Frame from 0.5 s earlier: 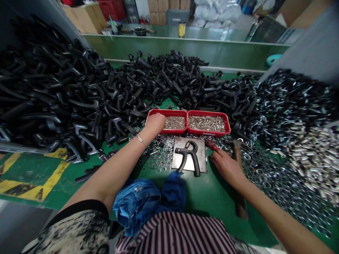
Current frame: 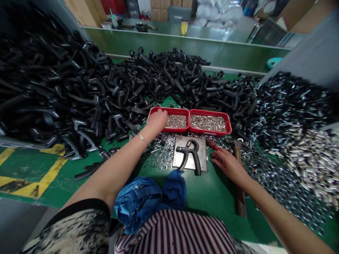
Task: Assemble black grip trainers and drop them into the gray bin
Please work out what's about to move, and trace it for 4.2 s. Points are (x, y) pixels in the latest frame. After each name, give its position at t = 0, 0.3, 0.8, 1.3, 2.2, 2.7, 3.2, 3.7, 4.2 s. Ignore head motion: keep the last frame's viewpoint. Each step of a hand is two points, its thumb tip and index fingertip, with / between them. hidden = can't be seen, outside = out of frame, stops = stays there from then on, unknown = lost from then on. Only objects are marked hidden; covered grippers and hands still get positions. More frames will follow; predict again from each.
wooden-handled claw hammer: (239, 166) (239, 166) (239, 166) (239, 166) (237, 171) (223, 165) (231, 175) (230, 174) (221, 157)
left hand: (163, 118)/(163, 116) (161, 118)/(162, 119) (169, 116)/(169, 118) (179, 139)/(183, 138) (183, 144)/(184, 144) (181, 142)/(182, 143) (196, 141)/(196, 143) (197, 145)/(195, 145) (193, 159)/(192, 157)
right hand: (214, 159)/(213, 159) (212, 156)/(213, 157) (192, 151)/(190, 151) (195, 155)/(191, 154) (230, 166)/(227, 166) (211, 163)/(212, 167) (223, 157)/(218, 160) (222, 157)/(217, 159) (215, 151)/(215, 155)

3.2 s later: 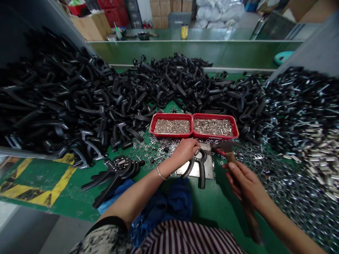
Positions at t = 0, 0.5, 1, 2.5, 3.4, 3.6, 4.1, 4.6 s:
black grip trainer: (197, 160) (199, 161) (199, 163) (109, 173) hidden hidden hidden hidden
wooden-handled claw hammer: (240, 184) (238, 183) (228, 164) (236, 182) stops
stack of black grip trainers: (115, 175) (115, 175) (115, 175) (115, 175) (104, 178) (89, 188) (79, 202) (69, 207)
left hand: (200, 146)/(200, 149) (201, 151)/(200, 151) (197, 166)/(196, 164) (98, 180)/(100, 175) (105, 176)/(109, 179) (87, 202)/(101, 182) (107, 221)/(114, 195) unknown
right hand: (229, 165)/(224, 167) (228, 164)/(223, 166) (220, 159)/(221, 162) (175, 205)/(169, 197) (115, 186)/(115, 184) (101, 194)/(102, 185) (78, 171)/(77, 179) (77, 168)/(79, 178)

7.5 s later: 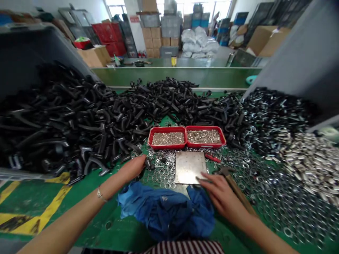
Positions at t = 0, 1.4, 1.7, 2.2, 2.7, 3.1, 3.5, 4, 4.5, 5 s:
black plastic grip handle: (147, 164) (143, 160) (160, 164) (179, 166) (176, 168) (178, 168) (179, 169) (189, 186) (140, 160) (190, 154)
silver metal spring: hidden (227, 158) (194, 163) (192, 164) (198, 162) (196, 164) (199, 166) (196, 168) (131, 147) (191, 151)
adjustment screw with black knob: hidden hidden hidden (162, 160) (162, 160) (162, 160) (162, 160) (162, 160) (163, 161) (205, 167)
left hand: (143, 164)/(145, 164) (141, 165)/(145, 159) (167, 163)/(166, 160) (188, 164)/(187, 164) (184, 172)/(182, 162) (183, 171)/(181, 161) (184, 173)/(181, 163) (201, 187)/(201, 180) (140, 148)/(142, 150) (200, 149)/(204, 152)
right hand: (209, 192)/(198, 183) (219, 161)/(218, 159) (194, 162)/(193, 162) (192, 161)/(194, 165) (195, 164)/(196, 162) (195, 165)/(195, 163) (196, 167)/(197, 165) (194, 168)/(193, 168) (168, 165)/(168, 168) (206, 164)/(207, 165)

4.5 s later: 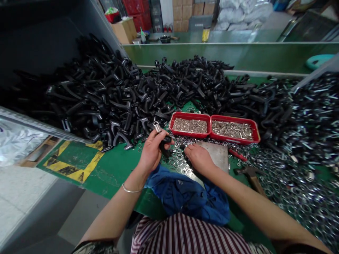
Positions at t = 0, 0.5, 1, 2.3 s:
black plastic grip handle: (165, 143) (216, 146) (220, 150) (219, 156)
silver metal spring: (157, 128) (218, 142) (218, 141) (215, 144)
adjustment screw with black knob: (183, 147) (230, 163) (227, 151) (225, 155)
left hand: (166, 131)/(167, 133) (231, 143)/(235, 147) (225, 142)/(225, 144) (224, 145)/(225, 149)
right hand: (188, 153)/(187, 156) (232, 160)/(232, 161) (226, 150)/(227, 151) (167, 148)/(162, 151)

